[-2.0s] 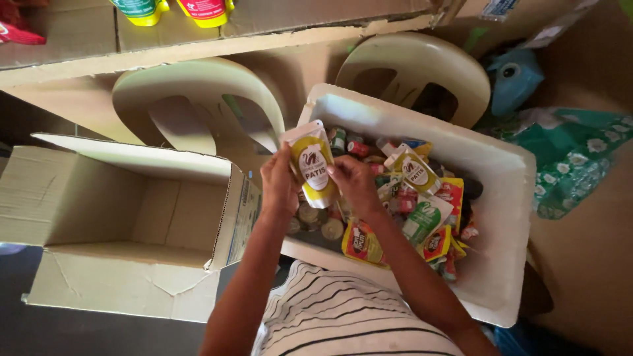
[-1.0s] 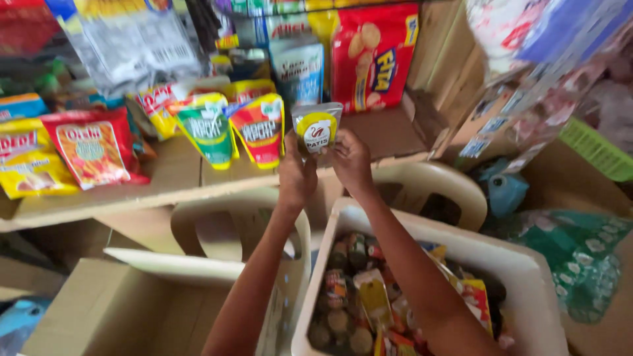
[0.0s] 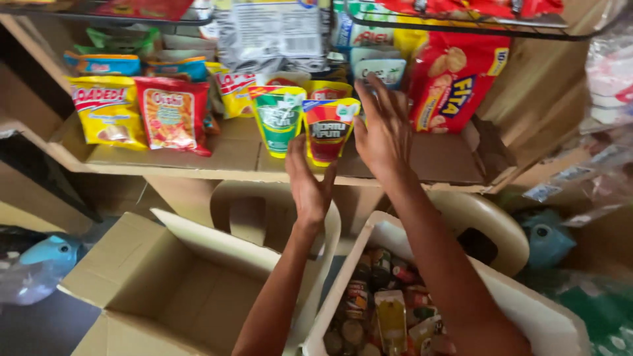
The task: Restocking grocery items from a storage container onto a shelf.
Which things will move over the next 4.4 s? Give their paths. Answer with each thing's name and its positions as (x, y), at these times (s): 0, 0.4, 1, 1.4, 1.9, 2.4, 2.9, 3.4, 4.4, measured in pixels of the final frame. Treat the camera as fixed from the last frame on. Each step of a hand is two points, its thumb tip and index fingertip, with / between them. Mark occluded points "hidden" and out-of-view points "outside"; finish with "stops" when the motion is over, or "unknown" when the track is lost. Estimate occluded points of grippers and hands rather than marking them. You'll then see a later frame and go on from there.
yellow Patis fish sauce pouch: (373, 128) (361, 116) (361, 116) (361, 116) (361, 116) (333, 129) (320, 125) (326, 127) (306, 136)
red Datu Puti pouch: (328, 130) (314, 140) (279, 135) (281, 128) (279, 135) (280, 136) (284, 134) (284, 135) (275, 150)
left hand: (334, 163)/(305, 134) (327, 165)/(288, 133) (289, 159)/(247, 130) (288, 156)/(246, 124) (297, 160)/(242, 124) (296, 160)/(239, 122) (294, 157)/(242, 120) (297, 161)/(240, 119) (402, 272)/(413, 256)
right hand: (357, 116)/(363, 82) (328, 126)/(323, 120) (294, 149)/(310, 117) (291, 155)/(294, 140) (374, 143)/(411, 112) (332, 151)/(349, 130) (319, 155)/(339, 128) (325, 162)/(349, 132) (417, 268)/(415, 260)

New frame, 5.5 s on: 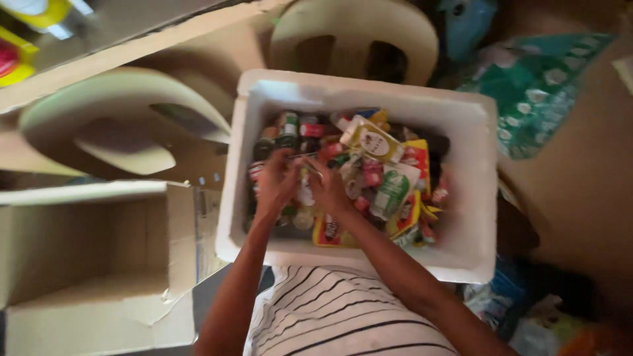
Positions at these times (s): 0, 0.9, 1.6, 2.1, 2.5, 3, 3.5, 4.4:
yellow Patis fish sauce pouch: (305, 182) (310, 160) (309, 163) (305, 170) (307, 172) (303, 167) (282, 192) (282, 192)
green Datu Puti pouch: hidden hidden hidden hidden hidden hidden (333, 161) (280, 164)
left hand: (301, 161)/(296, 156) (307, 175)/(309, 164) (304, 184)/(304, 170) (310, 188)/(302, 173) (309, 189)/(302, 177) (317, 192)/(306, 173) (329, 179)/(324, 143) (244, 147)/(263, 141)
right hand: (307, 174)/(304, 159) (317, 156)/(320, 137) (317, 185)/(312, 161) (322, 186)/(317, 165) (331, 176)/(332, 156) (357, 159)/(358, 151) (340, 148)/(341, 143) (290, 154)/(288, 158)

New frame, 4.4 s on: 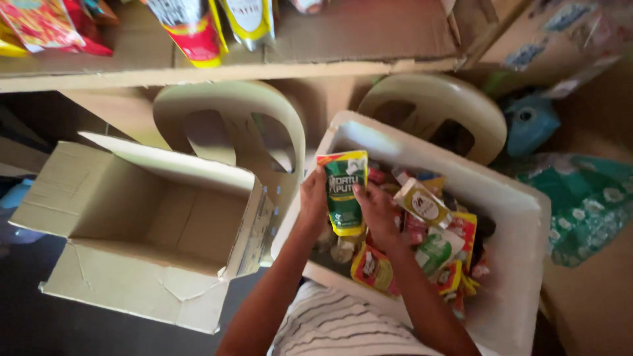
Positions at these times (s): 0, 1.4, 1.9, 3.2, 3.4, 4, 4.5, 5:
green Datu Puti pouch: (344, 192) (374, 119) (350, 195) (358, 198) (360, 201) (365, 201) (369, 205) (367, 207)
left hand: (323, 167)/(338, 168) (342, 170)/(336, 140) (334, 201)/(335, 192) (346, 214)/(343, 209) (349, 216)/(344, 210) (357, 217)/(357, 227) (354, 223)/(354, 226) (351, 219)/(351, 224)
right hand: (356, 187)/(350, 190) (397, 121)/(385, 112) (346, 208)/(356, 188) (361, 217)/(363, 210) (366, 219)/(368, 212) (367, 211)/(368, 205) (366, 222)/(368, 215) (363, 227)/(361, 217)

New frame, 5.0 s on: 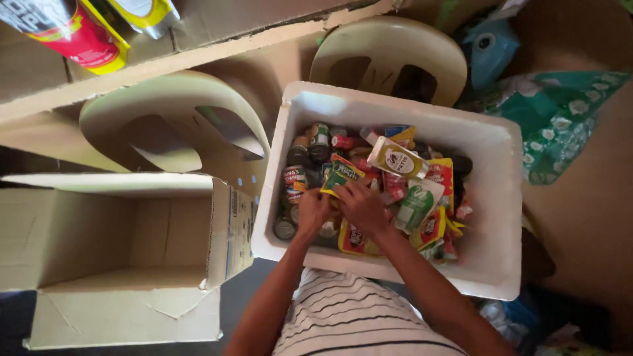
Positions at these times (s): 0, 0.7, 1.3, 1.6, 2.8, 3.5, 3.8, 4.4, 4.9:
green Datu Puti pouch: (342, 177) (340, 183) (349, 183) (348, 184) (352, 187) (350, 185) (337, 158) outside outside
left hand: (330, 193)/(331, 198) (328, 199)/(329, 182) (339, 207)/(338, 180) (343, 201)/(339, 174) (343, 194)/(335, 178) (338, 198)/(331, 175) (318, 166)/(325, 159) outside outside
right hand: (342, 200)/(337, 190) (340, 207)/(337, 198) (358, 211)/(359, 197) (363, 206)/(365, 187) (365, 193)/(364, 186) (356, 195)/(358, 172) (360, 151)/(349, 153) outside outside

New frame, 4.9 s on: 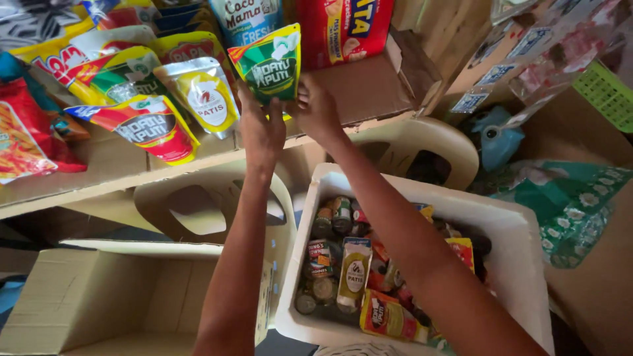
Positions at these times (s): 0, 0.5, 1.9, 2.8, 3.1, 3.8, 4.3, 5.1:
green Datu Puti pouch: (270, 71) (268, 70) (304, 126) stops
yellow Patis fish sauce pouch: hidden hidden (423, 240) hidden hidden (397, 253) stops
red Papa banana ketchup pouch: (461, 253) (461, 253) (461, 253) (424, 261) (397, 272) (382, 258) (401, 259) (401, 259)
red and white Silver Swan soy sauce pouch: hidden hidden hidden hidden (433, 245) (419, 248) (410, 251) (380, 284)
left hand: (275, 98)/(238, 77) (273, 106)/(241, 83) (354, 266)/(359, 246) (414, 276)/(407, 247) (392, 278)/(390, 271) (354, 265)/(351, 238) (399, 287)/(384, 246) (364, 257)/(370, 266)
right hand: (281, 102)/(285, 78) (280, 103)/(287, 79) (390, 245)/(388, 240) (439, 251)/(433, 241) (407, 246)/(403, 249) (424, 246)/(437, 232) (412, 257)/(414, 254) (389, 246)/(382, 250)

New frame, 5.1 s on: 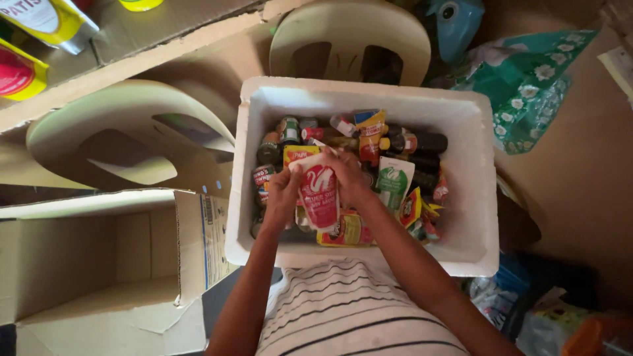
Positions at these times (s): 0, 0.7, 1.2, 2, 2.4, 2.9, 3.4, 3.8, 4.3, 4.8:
red and white Silver Swan soy sauce pouch: (318, 193) (308, 162) (300, 167) (298, 168) (300, 171) (305, 178) (303, 179) (289, 160) (88, 10) outside
left hand: (298, 169)/(309, 176) (308, 197)/(301, 169) (297, 193)/(294, 182) (297, 189)/(292, 189) (296, 190)/(286, 184) (301, 195)/(303, 187) (294, 190)/(295, 181) (286, 177)/(272, 149) (105, 59)/(71, 14) (93, 33)/outside
right hand: (326, 152)/(320, 158) (317, 158)/(313, 158) (315, 188)/(315, 164) (316, 181)/(312, 176) (319, 187)/(317, 170) (319, 168)/(314, 168) (317, 179)/(314, 169) (302, 161)/(299, 138) (138, 37)/outside (112, 19)/outside

